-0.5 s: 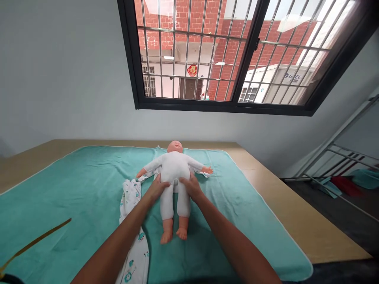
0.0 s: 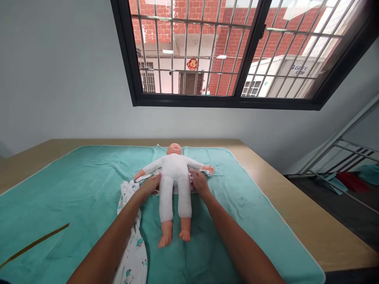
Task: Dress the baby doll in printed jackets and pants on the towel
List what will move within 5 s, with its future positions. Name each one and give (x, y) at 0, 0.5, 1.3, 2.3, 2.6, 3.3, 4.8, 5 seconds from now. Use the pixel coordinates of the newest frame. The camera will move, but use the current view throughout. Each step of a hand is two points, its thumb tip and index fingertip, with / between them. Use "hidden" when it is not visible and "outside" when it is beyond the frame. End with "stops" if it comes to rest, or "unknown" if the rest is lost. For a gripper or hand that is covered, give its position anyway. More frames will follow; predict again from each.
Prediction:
baby doll: (175, 174) (175, 174) (168, 169) (169, 171) (166, 171) stops
white printed baby jacket: (191, 180) (191, 180) (194, 177) (193, 175) stops
left hand: (163, 176)/(164, 176) (157, 173)/(157, 176) (193, 161)/(199, 151) (196, 161)/(198, 157) (198, 157)/(192, 158) (196, 155)/(190, 157) (185, 162)/(186, 163) (184, 162)/(185, 162)
right hand: (192, 170)/(191, 173) (192, 173)/(192, 175) (199, 162)/(197, 158) (200, 156)/(199, 159) (203, 160)/(204, 162) (203, 156)/(201, 160) (195, 161)/(194, 159) (191, 158)/(189, 162)

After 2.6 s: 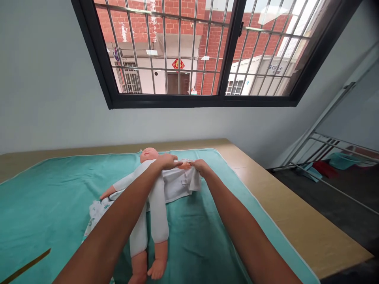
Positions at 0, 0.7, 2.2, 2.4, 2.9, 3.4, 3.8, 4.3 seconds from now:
white printed baby jacket: (178, 182) (179, 180) (179, 180) (178, 181) (174, 176) (173, 178) (174, 177) (170, 172)
left hand: (182, 163)/(177, 164) (181, 161)/(175, 163) (169, 170)/(171, 171) (169, 169)/(170, 169) (165, 167)/(167, 167) (165, 167)/(167, 167) (166, 168)/(169, 169) (165, 167)/(166, 167)
right hand: (189, 165)/(190, 167) (189, 161)/(187, 166) (180, 167)/(179, 165) (176, 165)/(174, 169) (179, 163)/(177, 167) (179, 172)/(180, 175) (184, 163)/(183, 164) (171, 171)/(170, 174)

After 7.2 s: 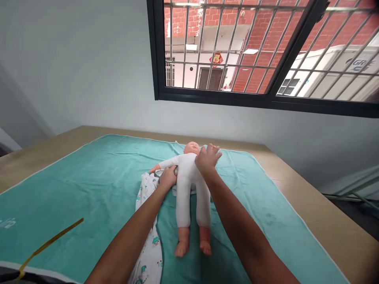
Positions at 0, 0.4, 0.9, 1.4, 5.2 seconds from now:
baby doll: (192, 174) (196, 173) (197, 175) (199, 176) (200, 179)
white printed baby jacket: (194, 187) (212, 175) (181, 180) hidden (188, 163)
right hand: (204, 157)/(205, 152) (212, 162)/(212, 159) (180, 156)/(174, 153) (174, 166)/(174, 162) (190, 148)/(189, 152)

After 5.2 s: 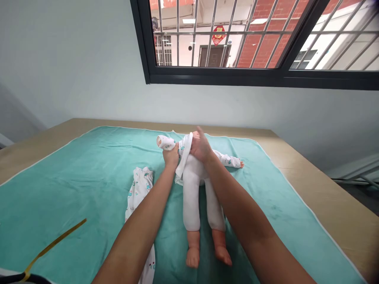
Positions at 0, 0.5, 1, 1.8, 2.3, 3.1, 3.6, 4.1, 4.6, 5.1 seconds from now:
white printed baby jacket: (184, 154) (181, 161) (181, 161) (181, 161) (178, 170) (178, 167) (178, 166) (181, 160) (185, 159) (195, 168)
left hand: (178, 143)/(176, 142) (146, 148)/(139, 143) (157, 156)/(158, 157) (168, 169)/(167, 173) (161, 153)/(156, 163) (158, 160)/(156, 155) (158, 156)/(157, 156) (163, 160)/(157, 153) (185, 164)/(187, 159) (195, 182)/(200, 172)
right hand: (185, 136)/(185, 141) (184, 147)/(184, 138) (185, 146)/(186, 135) (187, 143)/(187, 133) (169, 154)/(170, 156) (175, 148)/(175, 150) (181, 150)/(179, 150) (206, 155)/(211, 148) (219, 161)/(219, 167) (203, 166)/(201, 163)

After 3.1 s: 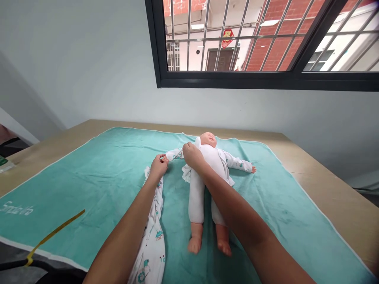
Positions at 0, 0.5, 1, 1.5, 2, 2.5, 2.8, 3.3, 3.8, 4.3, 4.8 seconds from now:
white printed baby jacket: (188, 166) (189, 166) (192, 160) (196, 159) (208, 166) (211, 175) stops
white printed baby pants: (153, 226) (153, 226) (153, 226) (153, 226) (153, 226) (142, 264) outside hidden hidden (212, 232) (208, 232)
left hand: (168, 160)/(166, 156) (168, 156)/(167, 157) (173, 160)/(166, 153) (194, 164)/(196, 160) (205, 182)/(210, 173) (155, 191)/(158, 187) (153, 210)/(149, 192) (193, 188)/(191, 170) unknown
right hand: (185, 149)/(184, 151) (190, 152)/(188, 151) (215, 156)/(220, 150) (228, 163)/(228, 169) (213, 167)/(211, 164) (154, 184)/(156, 178) (178, 183)/(174, 181) (213, 207)/(229, 203) unknown

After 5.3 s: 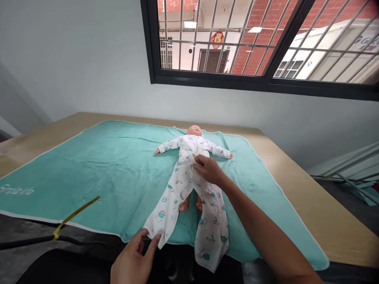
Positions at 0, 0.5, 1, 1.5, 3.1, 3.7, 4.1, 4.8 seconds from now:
white printed baby pants: (191, 183) (193, 183) (196, 186) (195, 188) (195, 194) (196, 194) (197, 202) (194, 246)
left hand: (157, 234)/(150, 236) (157, 217)/(158, 219) (159, 194)/(158, 188) (171, 201)/(167, 192) (185, 199)/(188, 194) (179, 193)/(175, 182) (181, 186)/(174, 178) (168, 218)/(169, 216)
right hand: (196, 165)/(197, 167) (195, 163)/(193, 164) (190, 172)/(188, 167) (188, 168)/(185, 171) unknown

